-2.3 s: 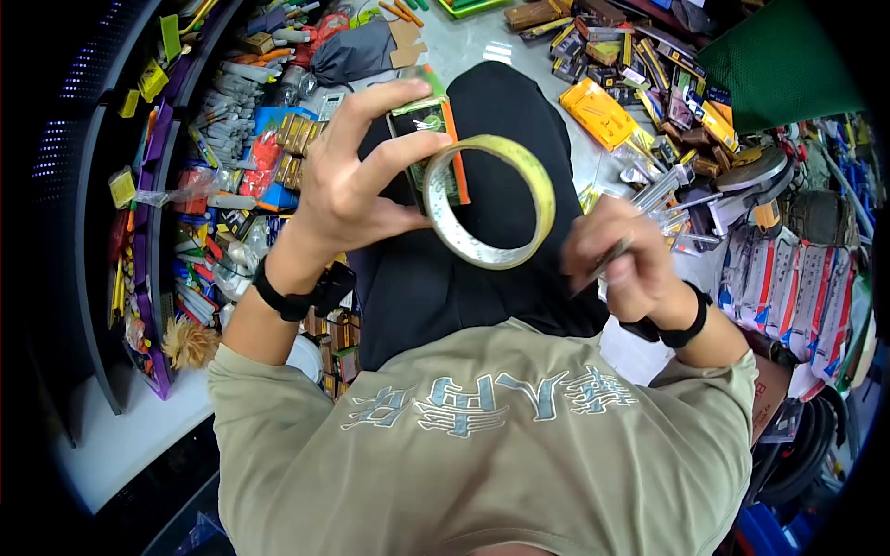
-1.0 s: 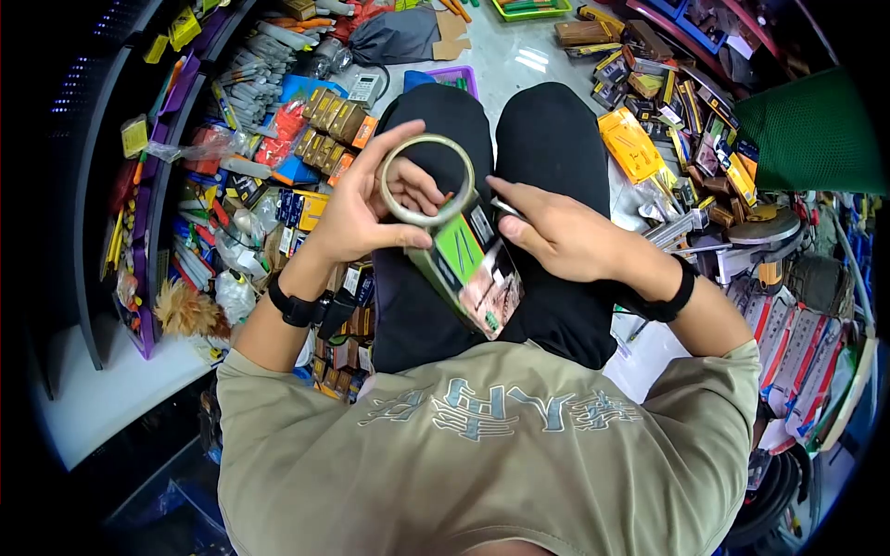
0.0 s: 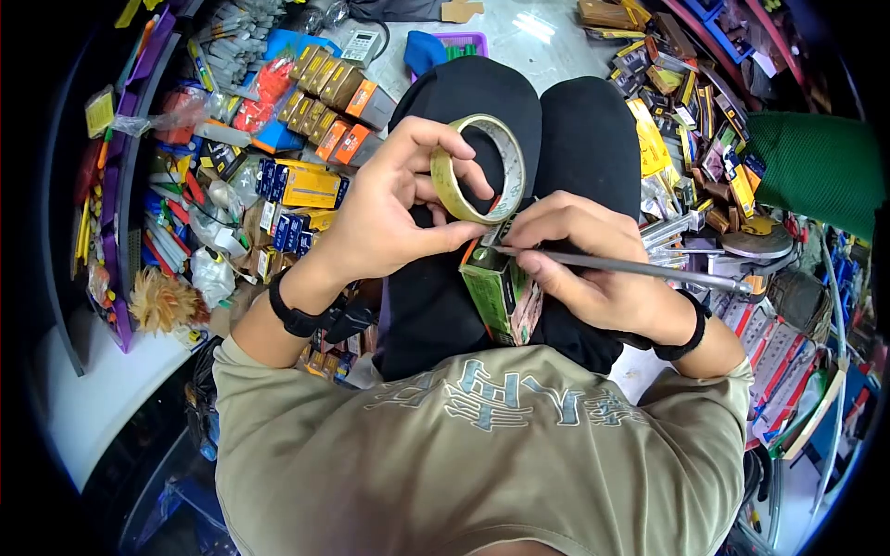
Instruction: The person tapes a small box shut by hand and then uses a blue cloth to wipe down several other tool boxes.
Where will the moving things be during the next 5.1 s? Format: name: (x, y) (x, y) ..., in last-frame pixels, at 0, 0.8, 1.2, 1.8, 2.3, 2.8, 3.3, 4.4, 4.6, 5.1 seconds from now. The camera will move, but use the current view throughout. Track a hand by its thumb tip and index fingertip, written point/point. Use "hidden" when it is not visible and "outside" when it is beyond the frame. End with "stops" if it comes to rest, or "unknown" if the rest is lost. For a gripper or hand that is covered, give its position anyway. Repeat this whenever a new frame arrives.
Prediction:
clear tape roll: (478, 168) (475, 169) (469, 171) (471, 140) (340, 172) (317, 352) (339, 346) (307, 372) (298, 358) (272, 324)
green drill bit box: (502, 288) (492, 284) (498, 294) (514, 283) (513, 287) (516, 306) stops
long thin metal blade: (619, 265) (578, 326) (566, 321) (649, 280) (559, 278) (471, 422) (476, 419) (402, 436) (370, 422) (341, 372)
left hand: (474, 232)/(464, 147) (481, 220)/(464, 191) (484, 222)/(458, 210) (503, 183)/(447, 140) (336, 198)/(310, 126) (209, 370)/(206, 309) (335, 439)/(273, 351) (210, 443)/(227, 354) (258, 355)/(268, 316) (273, 321)/(279, 321)
right hand: (523, 264)/(515, 244) (502, 259)/(527, 252) (506, 258)/(508, 239) (598, 203)/(611, 206) (518, 274)/(509, 207) (431, 389)/(406, 324) (421, 374)/(404, 374) (368, 400)/(345, 407) (342, 398)/(325, 397) (343, 354)/(312, 357)

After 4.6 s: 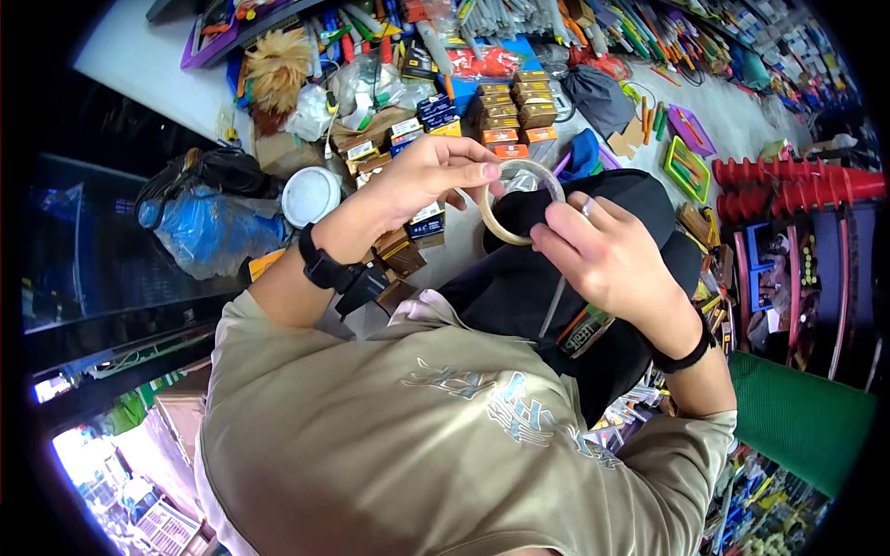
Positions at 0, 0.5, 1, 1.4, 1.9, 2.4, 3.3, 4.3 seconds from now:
clear tape roll: (521, 202) (311, 198) (311, 196) (311, 196) (311, 196) (311, 196) hidden hidden
green drill bit box: (585, 329) (585, 329) (585, 329) (585, 329) (608, 312) (632, 304) (612, 95) (706, 238)
long thin metal blade: (562, 281) (510, 246) (465, 229) (323, 170) (304, 185) hidden hidden hidden
blue cloth: (583, 154) (583, 154) (583, 154) (583, 154) (583, 154) (588, 151) (598, 144) (743, 336)
left hand: (492, 166)/(496, 162) (316, 196)/(319, 202) (455, 240)/(464, 228) (335, 176)/(334, 181) (316, 184)/(300, 189) (602, 334)/(658, 257) (631, 68)/(638, 85) (730, 199)/(743, 233)
right hand: (559, 248)/(556, 233) (533, 236)/(522, 213) (491, 218)/(485, 199) (591, 262)/(605, 193) (620, 315)/(635, 265) (648, 324)/(683, 261) (628, 139)/(622, 138) (765, 335)/(779, 326)

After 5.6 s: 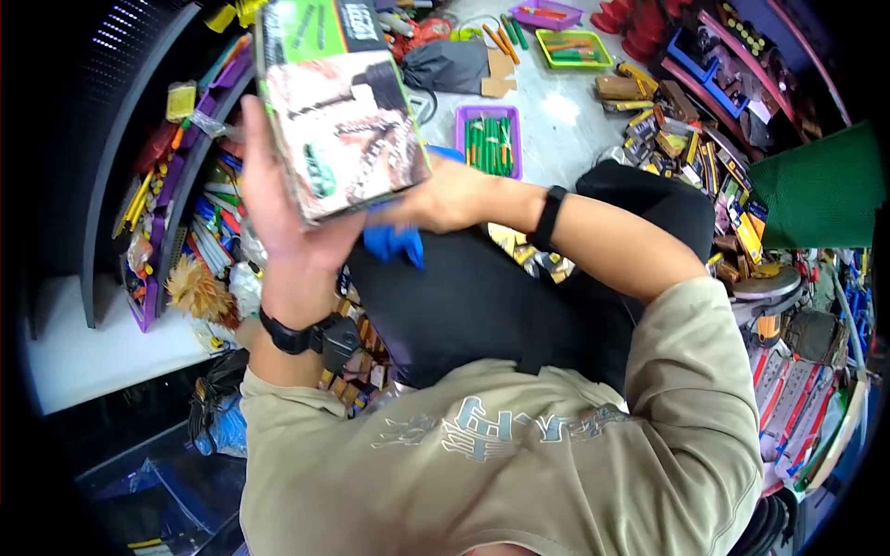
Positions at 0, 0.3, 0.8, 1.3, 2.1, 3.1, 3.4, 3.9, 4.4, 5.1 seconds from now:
green drill bit box: (339, 106) (425, 52) (567, 92) (571, 58) (553, 72) (482, 96) (519, 111) (585, 80) (581, 79) (496, 96)
blue cloth: (398, 234) (517, 63) (576, 60) (614, 86) (576, 133) (492, 140) (471, 143) stops
left hand: (249, 101)/(324, 58) (384, 30)/(447, 28) (574, 64)/(577, 66) (528, 32)/(573, 47) (547, 30)/(579, 59) (482, 57)/(510, 80) (510, 84)/(525, 119) (561, 118)/(553, 59) (549, 103)/(548, 67) (481, 131)/(476, 94)
right hand: (397, 226)/(383, 204) (569, 80)/(532, 26) (582, 21)/(594, 10) (597, 35)/(597, 15) (576, 66)/(552, 69) (514, 120)/(496, 53) (522, 130)/(514, 73) (562, 97)/(605, 61) (556, 100)/(599, 58) (508, 131)/(527, 92)

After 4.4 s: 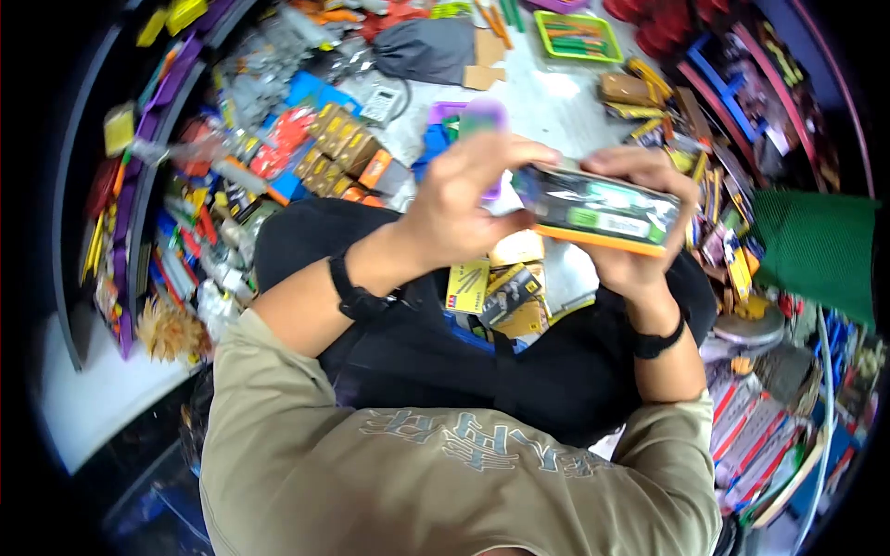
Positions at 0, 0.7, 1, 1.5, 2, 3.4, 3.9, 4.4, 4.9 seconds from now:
green drill bit box: (598, 208) (464, 217) (448, 211) (389, 175) stops
black and yellow drill bit box: hidden hidden hidden hidden hidden (699, 172) (730, 179) (651, 188) (553, 165)
left hand: (540, 206)/(550, 156) (438, 244)/(432, 196) (430, 229)/(415, 195) (451, 182)/(445, 161) (503, 189)/(494, 178) (584, 180)/(585, 172) (613, 211)/(616, 193) (623, 166)/(635, 140) (500, 151)/(562, 128)
right hand: (551, 226)/(638, 172) (475, 249)/(512, 182) (468, 235)/(500, 181) (411, 177)/(392, 156) (414, 172)/(408, 158) (683, 184)/(708, 191) (732, 212)/(735, 198) (643, 346)/(724, 225) (577, 266)/(626, 172)

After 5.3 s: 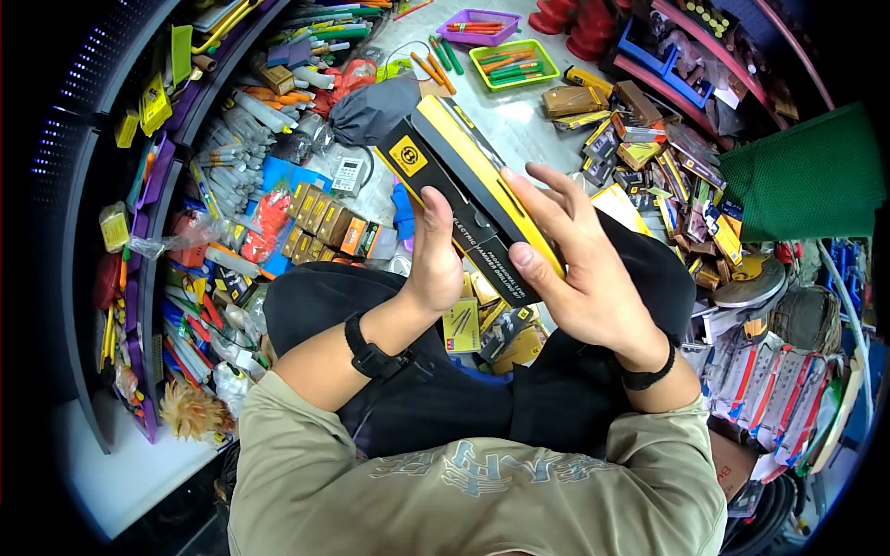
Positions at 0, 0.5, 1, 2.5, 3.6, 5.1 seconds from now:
black and yellow drill bit box: (470, 199) (491, 189) (510, 179) (493, 193) (541, 214) (525, 195)
left hand: (405, 187)/(482, 160) (450, 160)/(495, 158) (512, 183)/(485, 147) (479, 205)/(473, 161) (542, 271)/(514, 183) (516, 220)/(453, 141)
right hand: (516, 249)/(509, 173) (529, 234)/(543, 162) (556, 241)/(576, 156) (495, 257)/(515, 192) (534, 180)/(576, 124) (529, 187)/(544, 170)

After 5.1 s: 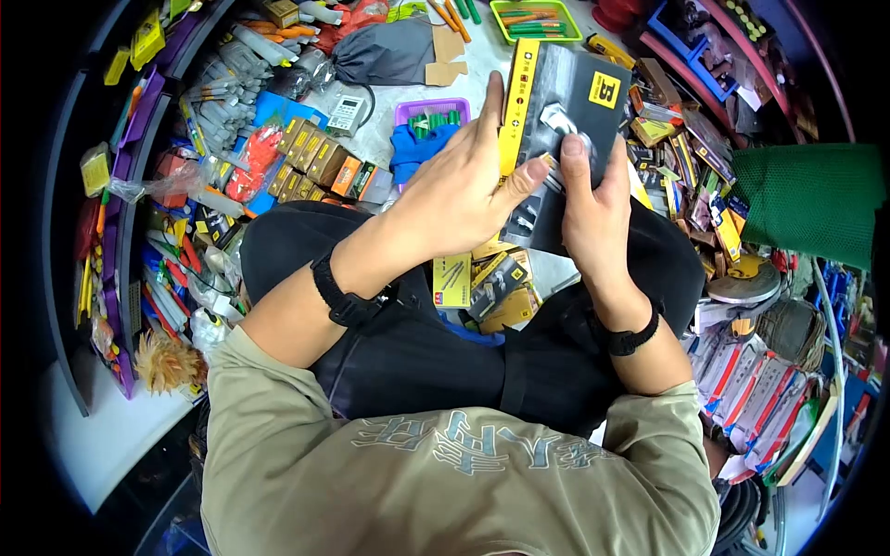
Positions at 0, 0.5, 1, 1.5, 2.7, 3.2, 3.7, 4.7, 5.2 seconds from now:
blue cloth: (416, 150) (416, 150) (419, 136) (415, 40) (507, 105) (463, 107) (449, 114) (479, 231) (501, 223)
black and yellow drill bit box: (560, 142) (368, 82) (335, 111) hidden (509, 233) (451, 153) (452, 151) (456, 146) (456, 154)
left hand: (552, 166)/(482, 72) (290, 41)/(333, 30) (295, 98)/(318, 94) (365, 62)/(375, 40) (519, 153)/(516, 123) (384, 65)/(465, 53) (443, 103)/(485, 93) (376, 99)/(465, 98) (371, 125)/(465, 113)
right hand: (568, 133)/(580, 120) outside/(422, 7) (425, 152)/(422, 148) (387, 165)/(333, 99) (603, 113)/(550, 67) (546, 136)/(503, 133) (507, 172)/(506, 128) (483, 195)/(480, 163) (486, 182)/(501, 107)

